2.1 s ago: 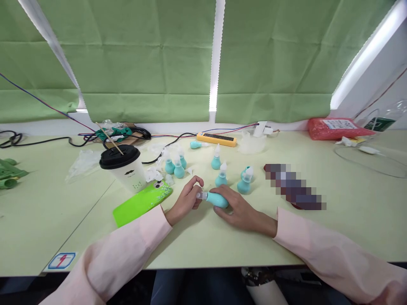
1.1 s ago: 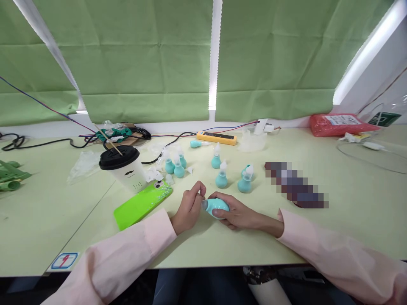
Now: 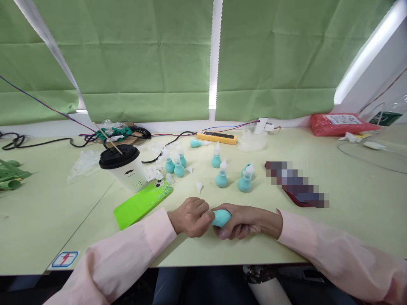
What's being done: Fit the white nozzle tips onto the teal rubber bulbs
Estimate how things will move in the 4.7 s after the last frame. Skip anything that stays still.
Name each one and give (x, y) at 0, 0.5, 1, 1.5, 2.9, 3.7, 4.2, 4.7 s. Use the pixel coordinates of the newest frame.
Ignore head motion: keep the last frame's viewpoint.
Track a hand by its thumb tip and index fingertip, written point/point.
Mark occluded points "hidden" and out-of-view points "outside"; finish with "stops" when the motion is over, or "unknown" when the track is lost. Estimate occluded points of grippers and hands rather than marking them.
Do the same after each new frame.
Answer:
teal rubber bulb: (221, 218) (219, 213) (220, 210) (219, 210) (233, 201) (231, 204) (228, 204) (228, 199)
clear plastic nozzle collar: hidden (206, 210) (206, 207) (207, 205) (218, 196) (215, 201) (214, 200) (215, 189)
white nozzle tip: (199, 187) (199, 187) hidden hidden (208, 193) (206, 200) (206, 198) (207, 182)
left hand: (211, 220)/(204, 224) (205, 203)/(202, 206) (203, 195)/(202, 195) (206, 194)/(205, 195) (205, 192)/(213, 189) (206, 202)/(210, 200) (207, 200)/(210, 198) (211, 188)/(214, 178)
right hand: (224, 241)/(217, 226) (216, 229)/(218, 219) (214, 219)/(216, 214) (218, 213)/(214, 206) (225, 204)/(220, 193) (220, 210)/(218, 206) (217, 209)/(219, 210) (215, 205)/(215, 195)

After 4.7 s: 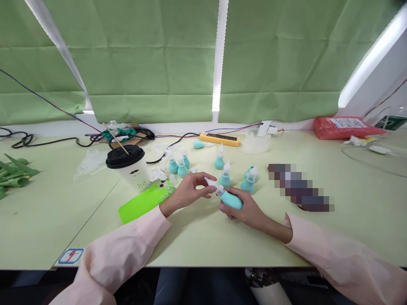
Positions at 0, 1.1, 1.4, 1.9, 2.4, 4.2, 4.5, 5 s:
teal rubber bulb: (231, 200) (206, 176) (207, 177) (217, 173) stops
clear plastic nozzle collar: (219, 191) (206, 169) (206, 169) (206, 169) (206, 169) hidden hidden hidden
white nozzle tip: (211, 183) (205, 162) (206, 162) (206, 162) (206, 162) hidden hidden hidden
clear plastic nozzle collar: hidden hidden hidden hidden hidden hidden (214, 193) (224, 198)
left hand: (216, 188)/(218, 179) (210, 169)/(208, 153) (208, 168)/(208, 152) (192, 168)/(203, 162) (196, 175)/(199, 176) (173, 176)/(183, 177) (210, 194)/(223, 188) (219, 200)/(231, 190)

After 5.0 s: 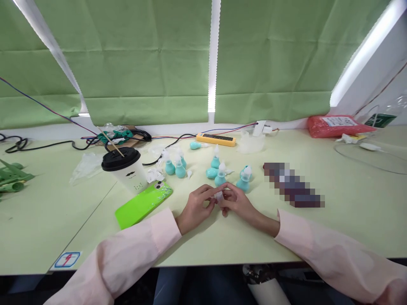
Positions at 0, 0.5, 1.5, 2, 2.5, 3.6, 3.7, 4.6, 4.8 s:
clear plastic nozzle collar: (219, 197) (219, 190) (219, 188) (219, 190) (220, 188) (221, 192) (221, 192) (217, 191) (215, 191)
left hand: (214, 199)/(225, 190) (215, 197)/(214, 187) (215, 192)/(216, 189) (215, 192)/(218, 186) (215, 191)/(220, 187) (210, 205)/(222, 193) (210, 207)/(221, 194) (213, 189)/(219, 192) (211, 188)/(216, 190)
right hand: (218, 203)/(220, 193) (218, 194)/(214, 191) (220, 191)/(218, 186) (220, 194)/(215, 187) (220, 195)/(216, 188) (218, 197)/(219, 199) (219, 196)/(219, 198) (270, 158)/(271, 146) (259, 165)/(250, 154)

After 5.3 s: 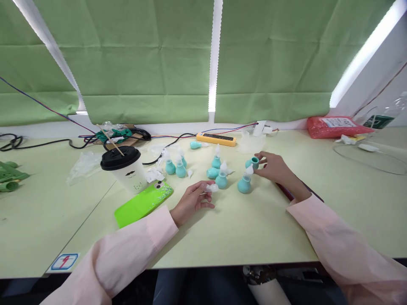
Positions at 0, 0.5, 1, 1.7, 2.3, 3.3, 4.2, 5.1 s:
teal rubber bulb: (252, 164) (231, 197) (224, 192) (225, 194) (224, 198) (229, 202) (234, 198) (234, 197)
clear plastic nozzle collar: (212, 188) (203, 186) (204, 190) (206, 194) (209, 197) (212, 199) (223, 190) (217, 192)
white nozzle tip: (190, 173) (190, 173) (190, 173) (190, 173) (190, 173) (190, 173) (190, 174) (203, 189)
left hand: (207, 183)/(215, 183) (207, 189)/(209, 188) (208, 192)/(210, 194) (211, 200)/(214, 194) (210, 200)/(218, 193) (217, 202)/(220, 199) (192, 178)/(196, 172) (206, 193)/(205, 186)
right hand: (250, 169)/(255, 162) (230, 206)/(227, 190) (227, 203)/(222, 185) (226, 206)/(219, 188) (226, 192)/(227, 207) (220, 208)/(217, 199) (224, 193)/(226, 192) (223, 198)/(220, 191)

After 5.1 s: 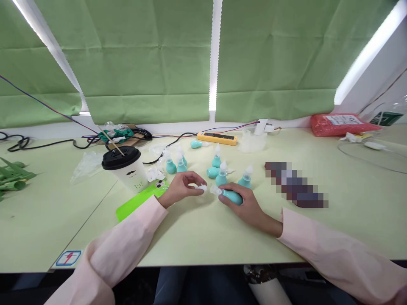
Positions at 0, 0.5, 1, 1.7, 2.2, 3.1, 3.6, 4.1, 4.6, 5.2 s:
teal rubber bulb: (232, 197) (230, 201) (229, 204) (230, 204) (230, 200) (225, 195) (226, 192) (225, 193) (227, 190) (237, 173)
teal bulb with white nozzle: (245, 180) (245, 180) (245, 180) (245, 180) (245, 180) (245, 180) (245, 180) (245, 180) (244, 178) (256, 169)
teal bulb with white nozzle: (181, 166) (181, 166) (181, 166) (181, 166) (181, 166) (181, 166) (181, 166) (179, 168) (180, 169) (198, 166)
teal bulb with white nozzle: (170, 165) (170, 165) (170, 165) (170, 165) (170, 165) (170, 165) (172, 160) (174, 157) (175, 154) (194, 153)
teal bulb with white nozzle: (184, 160) (184, 160) (184, 160) (184, 160) (184, 160) (184, 160) (184, 160) (184, 160) (182, 162) (201, 160)
clear plastic nozzle collar: (216, 191) (215, 196) (214, 199) (214, 200) (215, 195) (231, 187) (228, 183) (228, 184) (231, 178) hidden
white nozzle tip: (202, 188) (207, 191) (207, 196) (208, 199) (207, 191) (233, 182) (229, 176) (229, 177) (233, 170) (248, 160)
left hand: (205, 192)/(205, 185) (204, 194)/(207, 188) (206, 198)/(210, 194) (208, 202)/(212, 197) (206, 195)/(209, 189) (176, 166)/(175, 151) (188, 164)/(166, 139) (185, 155)/(174, 143) (182, 153)/(178, 151) (204, 154)/(199, 150)
right hand: (222, 197)/(219, 190) (220, 202)/(218, 193) (219, 205)/(216, 197) (218, 206)/(215, 200) (218, 202)/(217, 195) (229, 191)/(230, 183) (229, 189)/(232, 172) (228, 186)/(250, 153) (229, 181)/(235, 172) (242, 165)/(244, 162)

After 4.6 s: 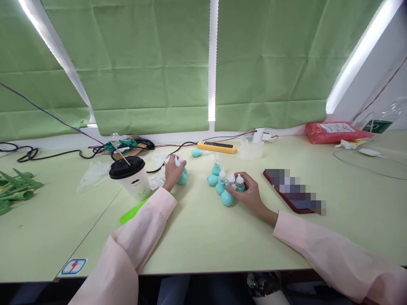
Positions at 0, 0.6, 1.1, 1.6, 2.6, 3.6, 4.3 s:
teal rubber bulb: (227, 197) (236, 181) (242, 181) (241, 181) (239, 182) (243, 183) (254, 171)
teal bulb with white nozzle: (221, 186) (221, 186) (221, 186) (221, 186) (221, 186) hidden (235, 165)
teal bulb with white nozzle: (240, 186) (250, 177) (248, 173) (247, 175) (250, 177) (254, 177) (265, 173)
teal bulb with white nozzle: (182, 177) (199, 174) stops
teal bulb with white nozzle: (177, 163) (195, 161) hidden hidden (190, 170) stops
teal bulb with white nozzle: (184, 170) (202, 168) stops
white nozzle tip: (231, 178) (246, 168) hidden hidden hidden hidden hidden
left hand: (184, 162)/(180, 160) (205, 163)/(200, 159) (206, 163)/(194, 150) (204, 158)/(191, 145) (223, 183)/(221, 176) (231, 179)/(236, 178) (233, 175)/(234, 159)
right hand: (228, 188)/(234, 180) (240, 173)/(243, 170) (238, 170)/(240, 170) (241, 172)/(242, 166) (241, 171)/(243, 170) (246, 172)/(252, 176) (261, 161)/(261, 164)

